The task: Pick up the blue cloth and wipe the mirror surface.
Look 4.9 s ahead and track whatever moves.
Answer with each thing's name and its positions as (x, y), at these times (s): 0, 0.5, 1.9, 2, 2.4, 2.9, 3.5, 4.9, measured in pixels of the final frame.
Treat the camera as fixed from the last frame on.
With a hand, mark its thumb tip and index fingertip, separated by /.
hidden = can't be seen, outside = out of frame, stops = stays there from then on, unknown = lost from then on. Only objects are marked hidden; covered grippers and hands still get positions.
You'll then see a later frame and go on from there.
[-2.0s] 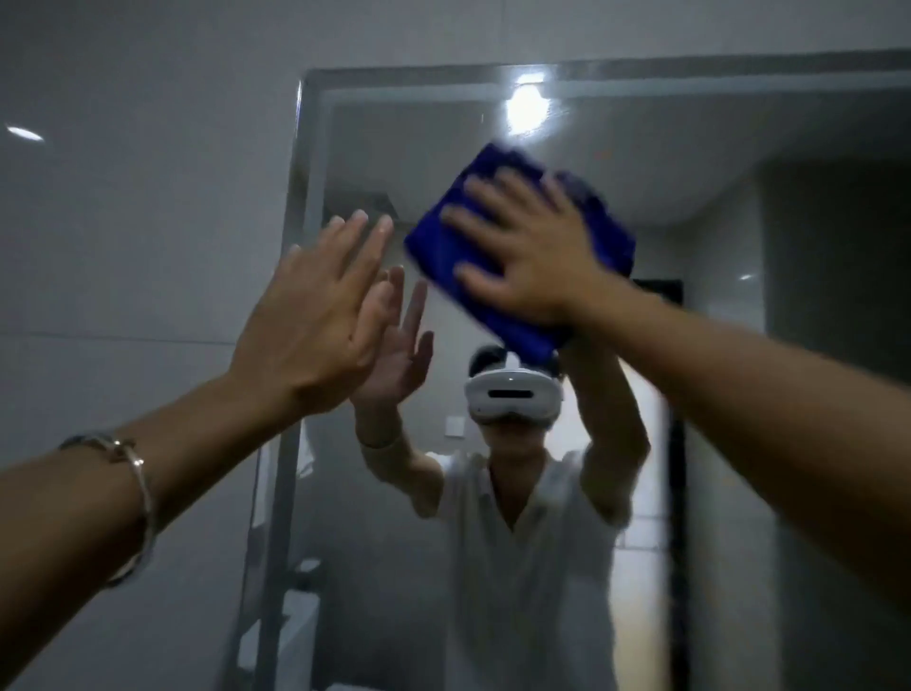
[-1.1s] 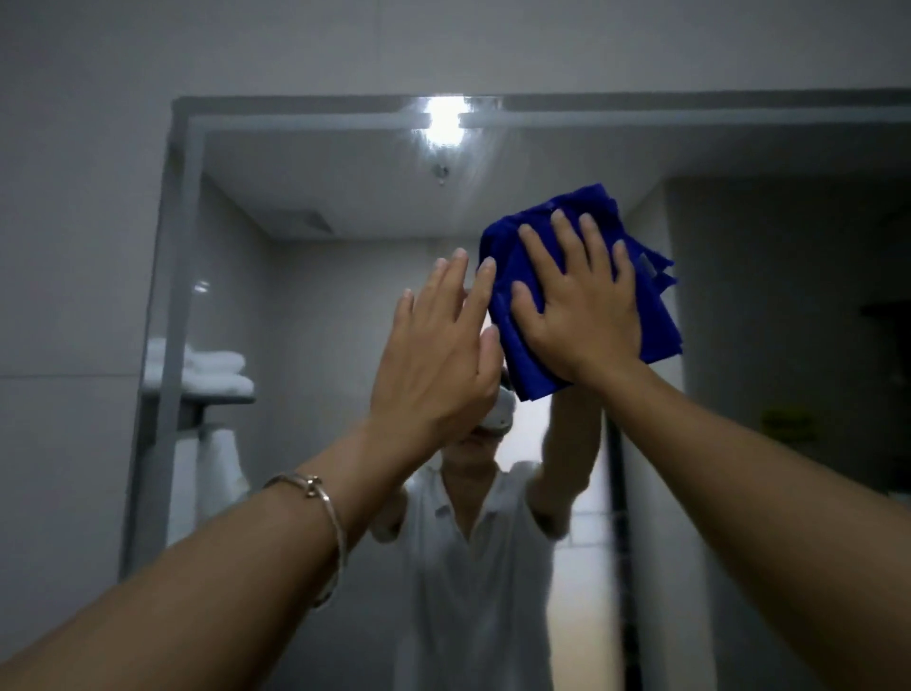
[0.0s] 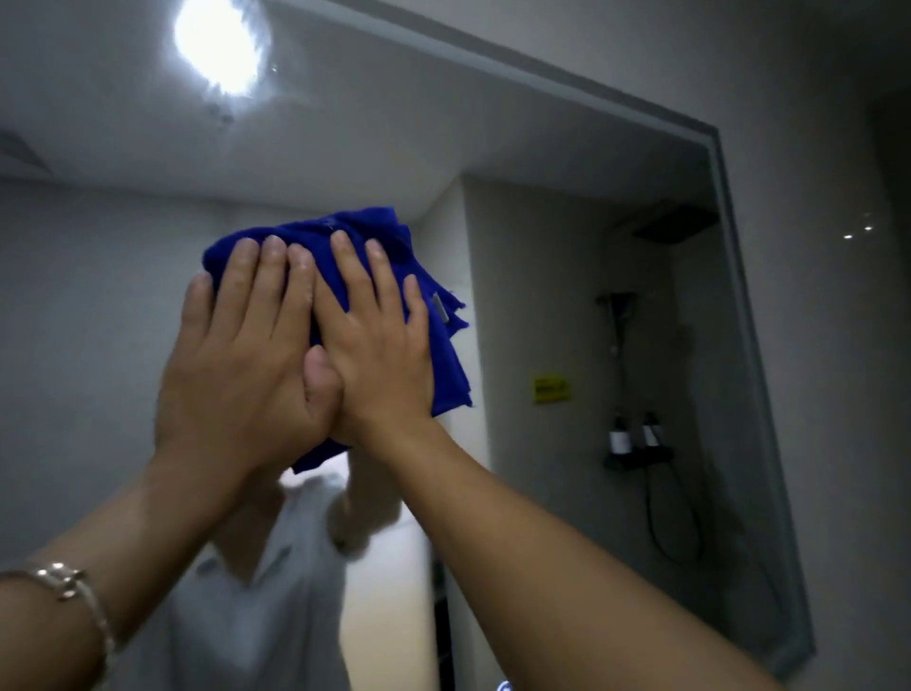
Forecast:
blue cloth: (342, 331) (495, 361) (358, 551) (269, 597) (249, 642) (626, 495) (627, 396) (723, 300)
left hand: (314, 342)/(287, 256) (498, 360)/(477, 289) (303, 612)/(288, 510) (200, 679)/(187, 557) (241, 678)/(173, 592) (622, 516)/(592, 456) (609, 413)/(601, 350) (736, 316)/(716, 264)
right hand: (297, 330)/(303, 246) (509, 353)/(500, 305) (320, 596)/(325, 496) (214, 666)/(229, 544) (247, 664)/(221, 573) (614, 507)/(608, 451) (612, 403)/(614, 349) (726, 305)/(712, 263)

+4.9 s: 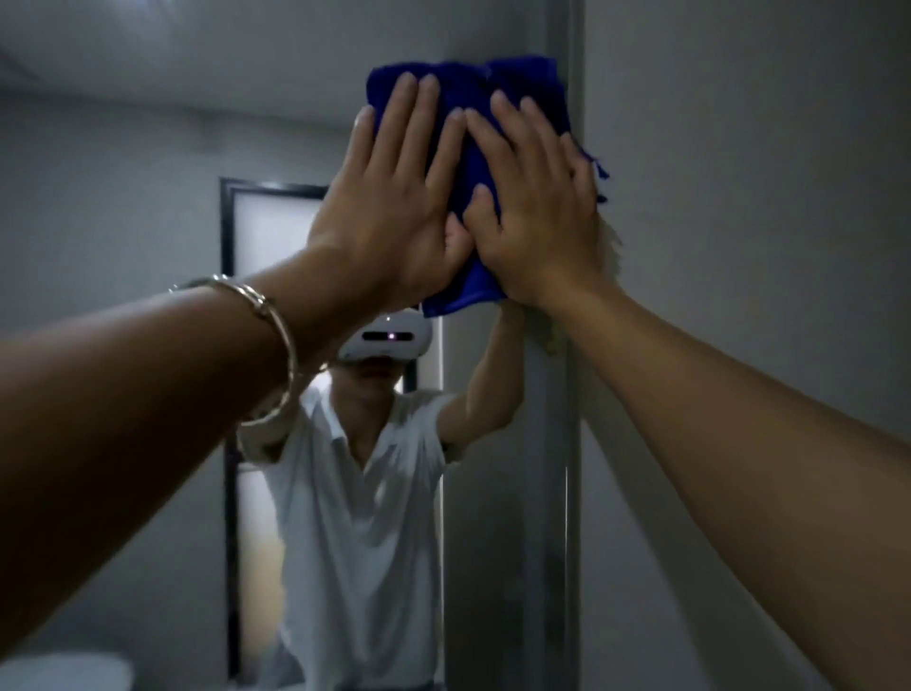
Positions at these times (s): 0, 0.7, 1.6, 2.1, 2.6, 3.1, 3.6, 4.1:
blue cloth: (477, 178) (505, 650) outside outside outside outside outside outside
left hand: (469, 204)/(452, 101) outside/(469, 614) outside outside outside outside outside outside
right hand: (477, 187)/(478, 108) outside/(496, 605) outside outside outside outside outside outside

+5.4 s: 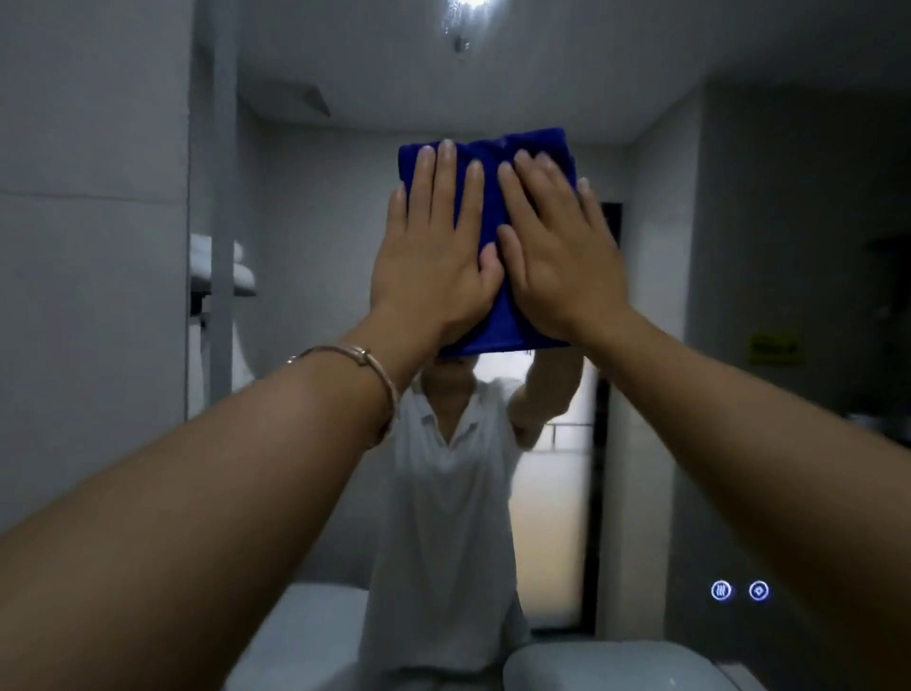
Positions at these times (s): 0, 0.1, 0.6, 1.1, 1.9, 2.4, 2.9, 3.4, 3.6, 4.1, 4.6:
blue cloth: (490, 242) (494, 241) (552, 373) (619, 299) (786, 274) (788, 279) (382, 209) (590, 120) (682, 162) (557, 58) (323, 29)
left hand: (487, 241)/(465, 159) (495, 242)/(472, 166) (535, 375)/(531, 303) (623, 301)/(608, 225) (797, 273)/(774, 196) (773, 272)/(767, 200) (372, 204)/(346, 120) (593, 99)/(577, 9) (690, 144)/(678, 62) (557, 35)/outside outside
right hand: (507, 228)/(512, 167) (515, 228)/(522, 166) (557, 367)/(573, 304) (640, 291)/(657, 231) (807, 258)/(817, 196) (797, 260)/(823, 197) (388, 184)/(402, 109) (611, 83)/(621, 16) (710, 132)/(717, 68) (575, 8)/outside outside

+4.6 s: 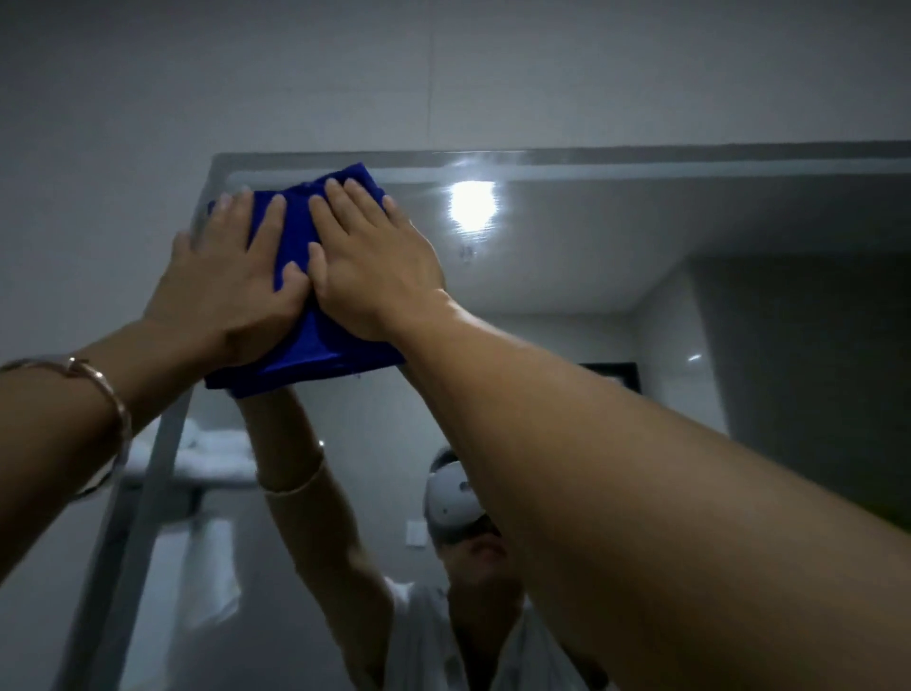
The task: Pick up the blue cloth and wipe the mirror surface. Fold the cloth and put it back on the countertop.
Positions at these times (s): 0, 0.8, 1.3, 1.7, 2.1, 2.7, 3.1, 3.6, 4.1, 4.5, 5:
blue cloth: (303, 282) (823, 539) (845, 594) (847, 601) (848, 603) outside hidden hidden hidden hidden hidden
left hand: (301, 259)/(272, 194) (812, 536)/(758, 433) (838, 604)/(778, 495) (836, 607)/(777, 495) (828, 603)/(758, 501) outside/(832, 671) unknown
right hand: (317, 241)/(322, 186) (854, 513)/(823, 425) (872, 572)/(838, 475) (869, 576)/(835, 479) (889, 572)/(835, 486) outside outside unknown

